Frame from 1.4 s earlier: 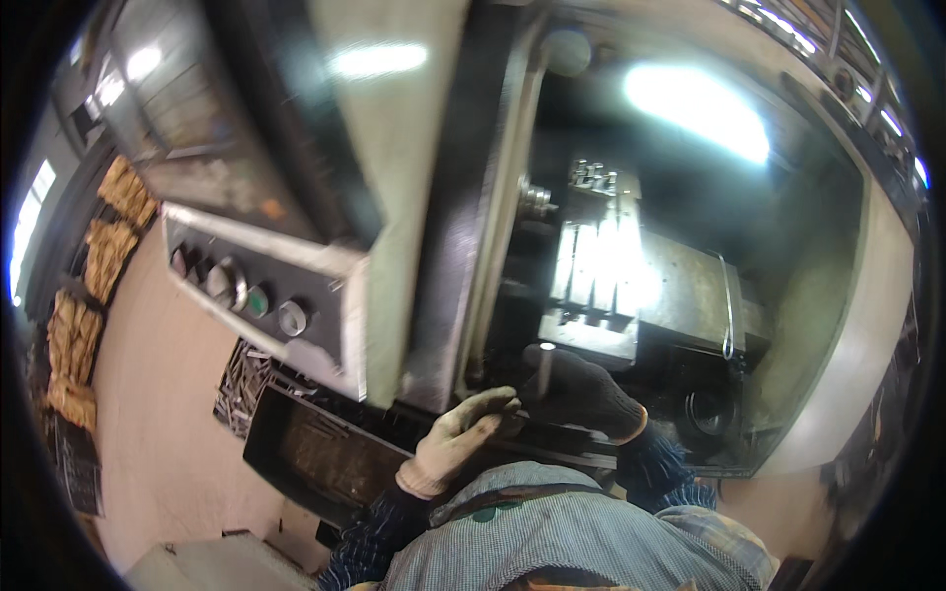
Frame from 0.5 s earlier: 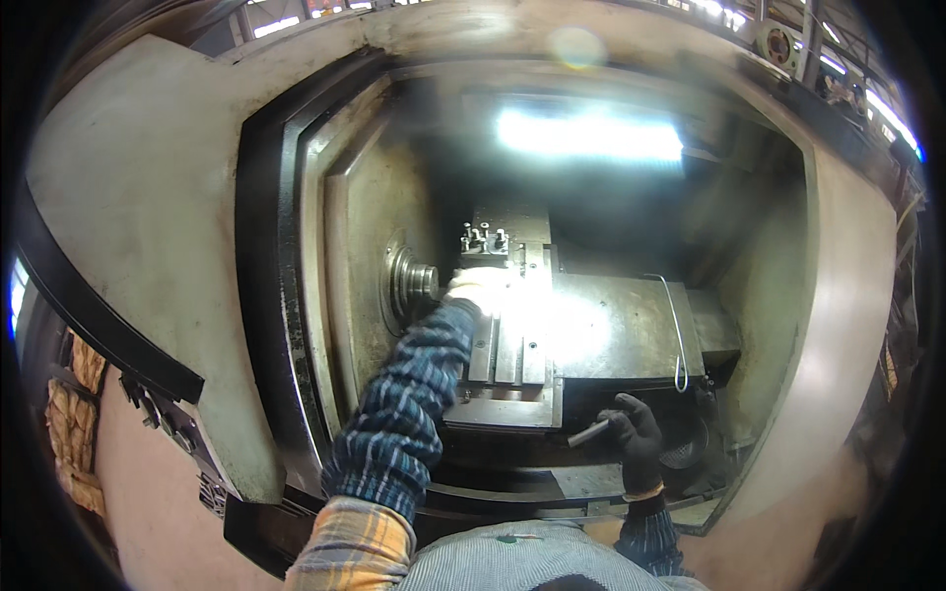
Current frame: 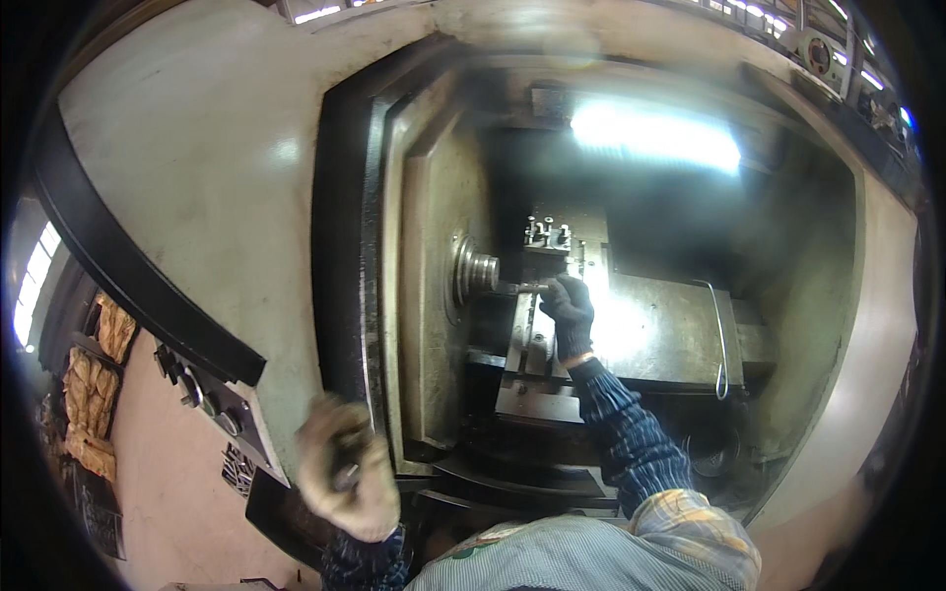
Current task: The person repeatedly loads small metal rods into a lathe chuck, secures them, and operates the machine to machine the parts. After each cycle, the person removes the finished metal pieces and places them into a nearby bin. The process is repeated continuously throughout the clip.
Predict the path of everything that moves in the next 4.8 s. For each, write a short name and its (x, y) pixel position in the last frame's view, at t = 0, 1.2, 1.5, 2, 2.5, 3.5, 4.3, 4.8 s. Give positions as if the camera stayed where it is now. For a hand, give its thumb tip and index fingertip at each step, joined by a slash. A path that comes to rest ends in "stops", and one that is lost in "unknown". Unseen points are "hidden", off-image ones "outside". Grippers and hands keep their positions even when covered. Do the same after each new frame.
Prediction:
small metal rod: (346, 476) (250, 455) (255, 444) (257, 440) outside hidden hidden hidden
left hand: (373, 438)/(333, 406) (251, 430)/(230, 415) (259, 414)/(237, 394) (269, 418)/(253, 397) outside/(274, 581) unknown
right hand: (556, 285)/(559, 279) (524, 255)/(529, 231) (599, 218)/(598, 207) (549, 227)/(538, 217) (423, 394)/(405, 366) unknown

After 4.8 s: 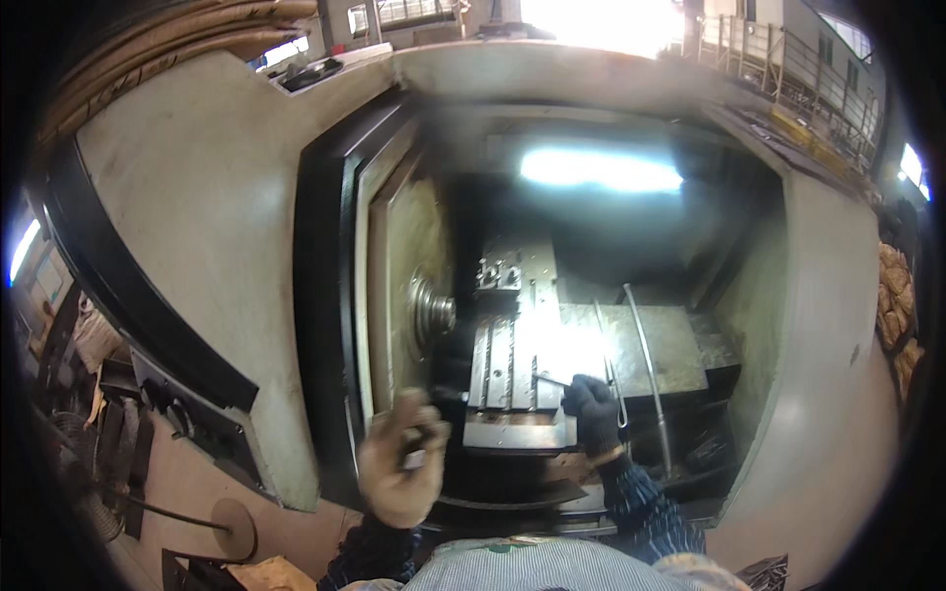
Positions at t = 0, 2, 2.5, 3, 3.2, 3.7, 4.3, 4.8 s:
small metal rod: (556, 383) (468, 313) (469, 327) hidden hidden hidden hidden hidden
small metal rod: (414, 458) hidden hidden (488, 535) (553, 558) (641, 589) hidden hidden
left hand: (437, 436)/(408, 396) (243, 476)/(229, 460) (224, 446)/(208, 432) (542, 545)/(544, 517) (587, 556)/(597, 540) (648, 573)/(665, 561) outside unknown
right hand: (577, 384)/(573, 377) (472, 311)/(447, 306) (527, 438)/(540, 412) outside/(725, 584) outside outside unknown

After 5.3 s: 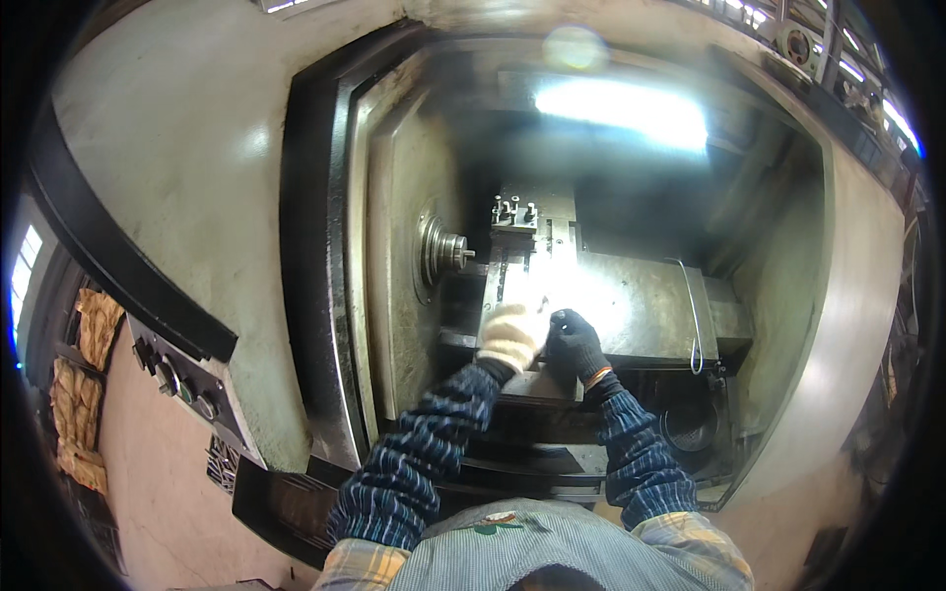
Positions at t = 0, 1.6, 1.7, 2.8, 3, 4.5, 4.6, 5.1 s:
small metal rod: (469, 253) (177, 459) (181, 436) (215, 458) (247, 572) hidden hidden hidden
small metal rod: hidden (179, 470) (184, 445) (245, 423) (275, 519) hidden hidden hidden
small metal rod: (557, 322) (480, 249) (483, 245) hidden hidden hidden hidden hidden
left hand: (540, 306)/(537, 297) (178, 445)/(173, 418) (186, 422)/(178, 395) (246, 414)/(230, 396) (281, 513)/(257, 502) unknown
right hand: (550, 321)/(551, 321) (485, 261)/(488, 251) (483, 259)/(485, 249) (490, 229)/(463, 231) (448, 248)/(444, 223) unknown

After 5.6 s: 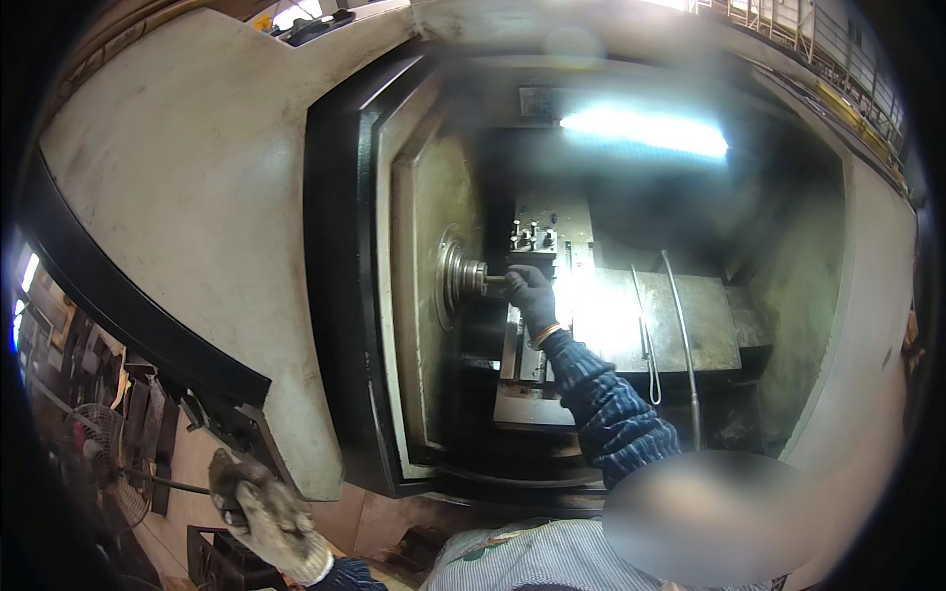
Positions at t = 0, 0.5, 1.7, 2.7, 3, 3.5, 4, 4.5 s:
small metal rod: (500, 279) (484, 276) (506, 316) hidden hidden hidden hidden hidden
small metal rod: (232, 513) hidden (365, 521) (608, 539) (592, 555) (623, 586) outside hidden
small metal rod: hidden hidden hidden (594, 546) (579, 561) (610, 590) outside hidden
left hand: (250, 501)/(235, 466) (217, 443)/(197, 424) (388, 500)/(388, 475) (616, 547)/(630, 531) (596, 561)/(610, 547) (626, 590)/(640, 581) outside unknown
right hand: (512, 275)/(512, 272) (470, 283)/(486, 274) (578, 383)/(572, 385) outside outside outside unknown

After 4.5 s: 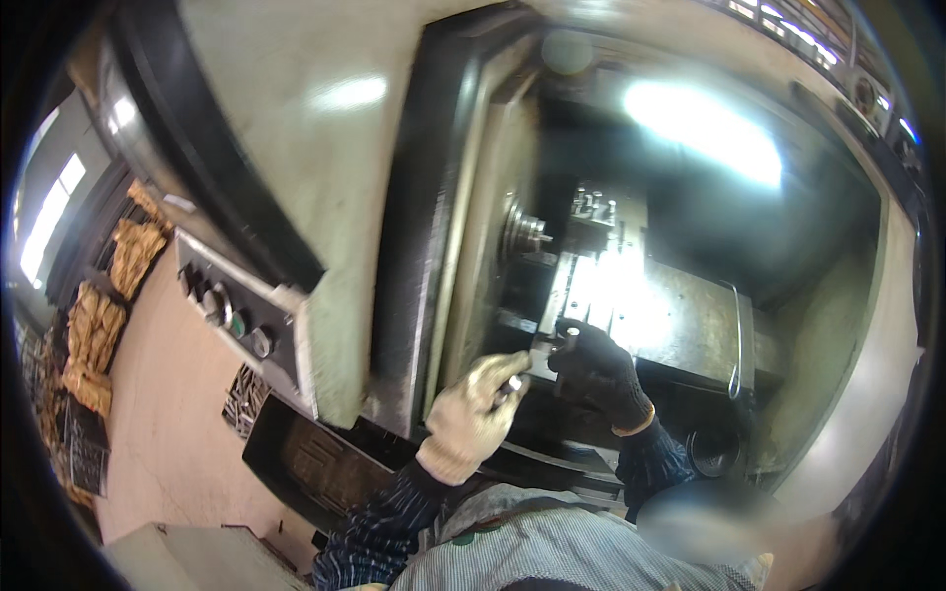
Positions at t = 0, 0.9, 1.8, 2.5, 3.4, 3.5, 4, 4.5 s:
small metal rod: (511, 386) hidden (524, 363) (221, 374) (296, 377) (305, 346) (259, 553) hidden
small metal rod: (500, 397) hidden (489, 341) hidden hidden hidden (267, 562) hidden
small metal rod: (545, 238) (514, 226) (554, 331) (228, 361) (288, 361) (299, 337) (246, 565) hidden
small metal rod: (568, 349) (659, 344) (636, 299) (553, 242) hidden hidden hidden hidden
left hand: (523, 384)/(524, 361) (526, 243)/(521, 228) (526, 320)/(522, 301) (230, 368)/(224, 347) (308, 361)/(284, 337) (316, 354)/(294, 332) (269, 552)/(245, 541) unknown
right hand: (564, 369)/(562, 328) (657, 344)/(669, 321) (666, 293)/(654, 296) (567, 232)/(561, 238) (525, 243)/(526, 215) (532, 235)/(532, 211) (387, 347)/(381, 309) outside

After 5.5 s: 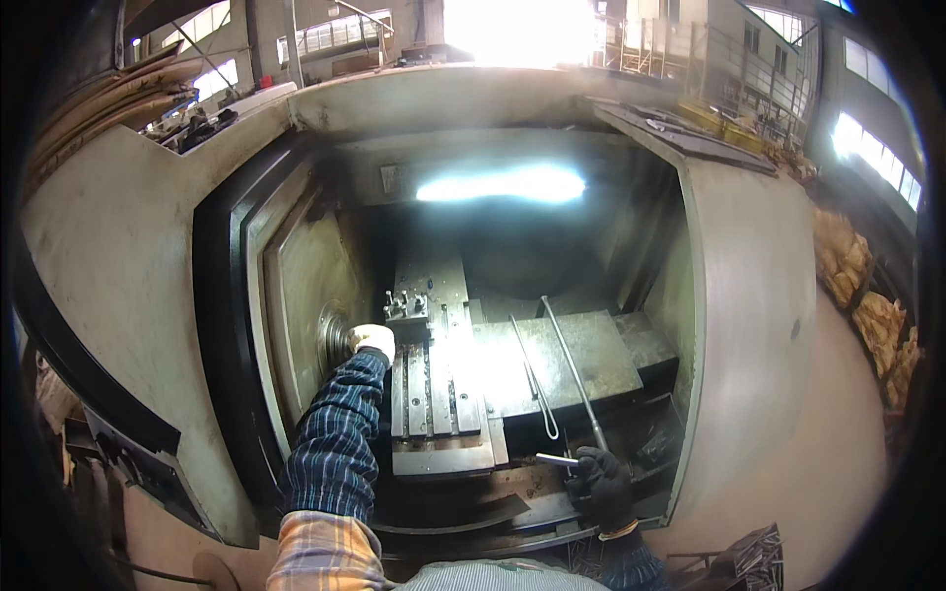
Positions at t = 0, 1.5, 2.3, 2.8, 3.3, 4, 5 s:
small metal rod: (356, 338) hidden (190, 533) outside (590, 574) hidden hidden
small metal rod: hidden hidden (187, 528) (405, 574) (557, 549) hidden hidden
small metal rod: hidden hidden (187, 517) (399, 568) (551, 548) hidden hidden
small metal rod: (559, 460) (371, 343) (359, 349) (392, 399) hidden hidden hidden
left hand: (381, 342)/(373, 343) (161, 505)/(142, 495) (196, 505)/(177, 490) (349, 557)/(350, 541) (574, 524)/(581, 533) (614, 553)/(605, 565) unknown
right hand: (583, 459)/(578, 453) (378, 340)/(383, 347) (358, 357)/(377, 354) (487, 500)/(487, 496) outside outside unknown

